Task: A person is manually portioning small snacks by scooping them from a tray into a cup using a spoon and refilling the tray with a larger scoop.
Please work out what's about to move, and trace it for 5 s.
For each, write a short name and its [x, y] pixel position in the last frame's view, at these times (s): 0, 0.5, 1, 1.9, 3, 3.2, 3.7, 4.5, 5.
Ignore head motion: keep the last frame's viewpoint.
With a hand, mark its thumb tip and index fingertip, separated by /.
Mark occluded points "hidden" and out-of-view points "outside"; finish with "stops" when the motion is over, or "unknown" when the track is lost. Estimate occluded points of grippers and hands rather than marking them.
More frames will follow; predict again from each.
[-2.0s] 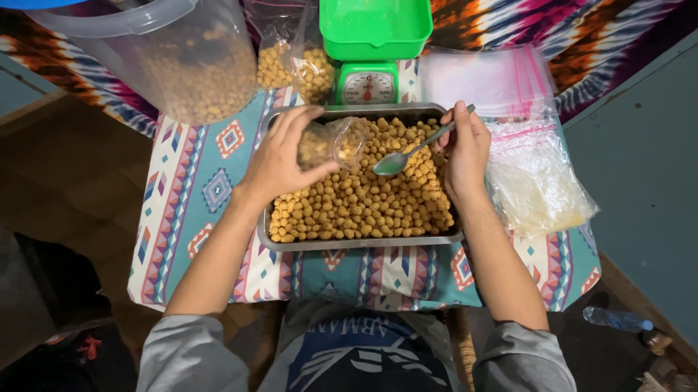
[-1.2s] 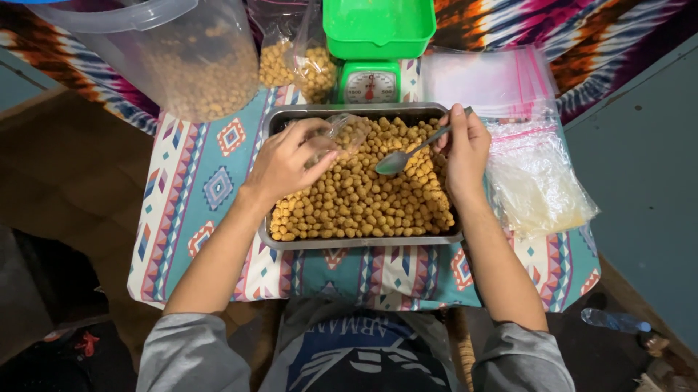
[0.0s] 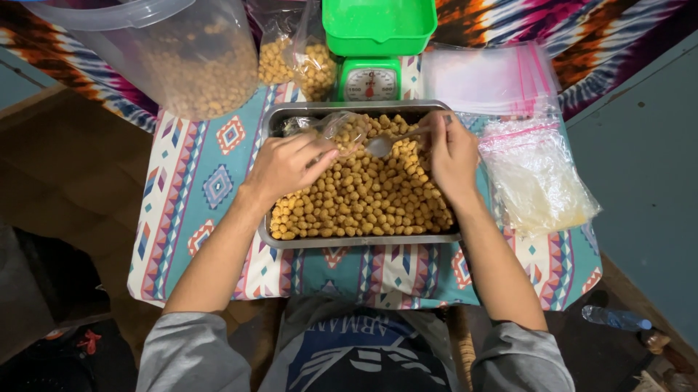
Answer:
clear plastic bag of snacks: [333, 131] [333, 131] [331, 128] [334, 132] [308, 105] [326, 120] [330, 125] stops
metal spoon: [406, 135] [412, 145] [417, 138] [415, 157] [415, 135] [409, 135] [384, 138] [401, 147] [402, 138]
left hand: [336, 153]/[332, 149] [335, 152]/[332, 148] [334, 152]/[330, 149] [342, 161]/[341, 158] [300, 118]/[297, 113] [324, 137]/[317, 138] [330, 149]/[334, 144] [330, 149]/[335, 145] [333, 156]/[339, 151]
right hand: [435, 116]/[418, 127] [450, 108]/[431, 126] [462, 104]/[442, 118] [454, 111]/[434, 130] [456, 104]/[438, 120] [450, 105]/[432, 118] [421, 121]/[404, 135] [441, 112]/[423, 130] [456, 108]/[433, 121]

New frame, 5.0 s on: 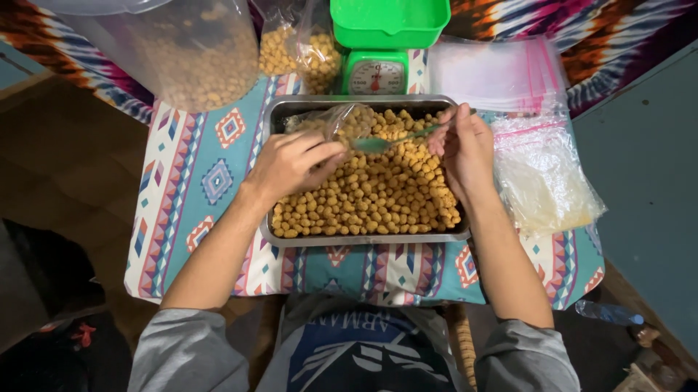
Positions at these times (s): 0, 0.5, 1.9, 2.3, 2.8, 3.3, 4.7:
metal spoon: [409, 136] [416, 137] [397, 141] [386, 151] [419, 145] [415, 141] [410, 131]
right hand: [467, 107]/[441, 120] [461, 105]/[436, 120] [435, 116]/[413, 134] [418, 120]/[405, 150] [472, 106]/[444, 121] [480, 107]/[448, 116] [450, 108]/[427, 119]

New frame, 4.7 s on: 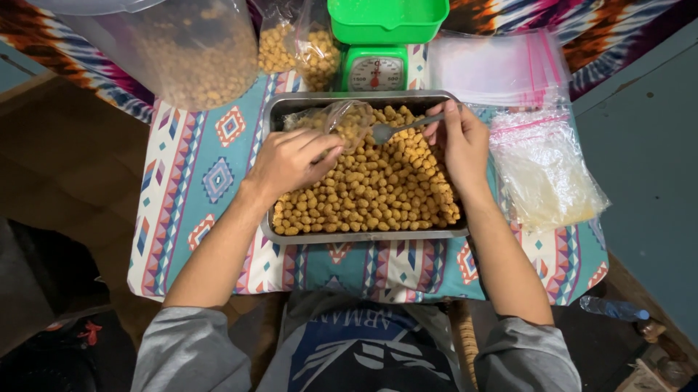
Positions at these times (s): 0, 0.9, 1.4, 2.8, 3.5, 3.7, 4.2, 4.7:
metal spoon: [410, 125] [418, 134] [417, 133] [406, 126] [410, 134] [424, 127] [397, 125] [398, 134]
right hand: [450, 102]/[427, 113] [470, 98]/[444, 113] [477, 102]/[450, 111] [453, 104]/[429, 113] [472, 102]/[447, 114] [490, 98]/[461, 108] [430, 113]/[414, 126] [441, 105]/[419, 118]

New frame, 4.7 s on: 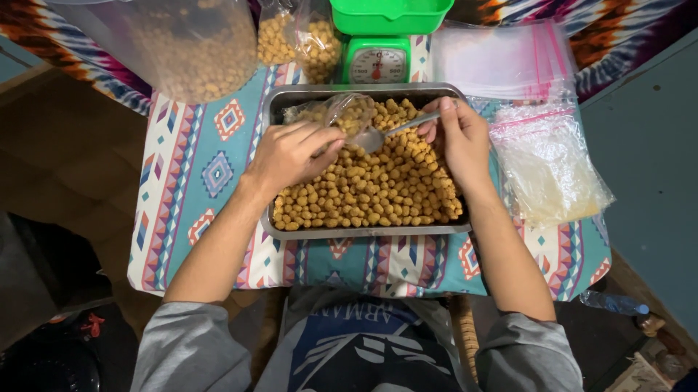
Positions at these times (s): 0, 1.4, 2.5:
metal spoon: [400, 127] [399, 109] [415, 124]
right hand: [444, 98]/[422, 111] [435, 105]/[419, 107] [477, 92]/[447, 106]

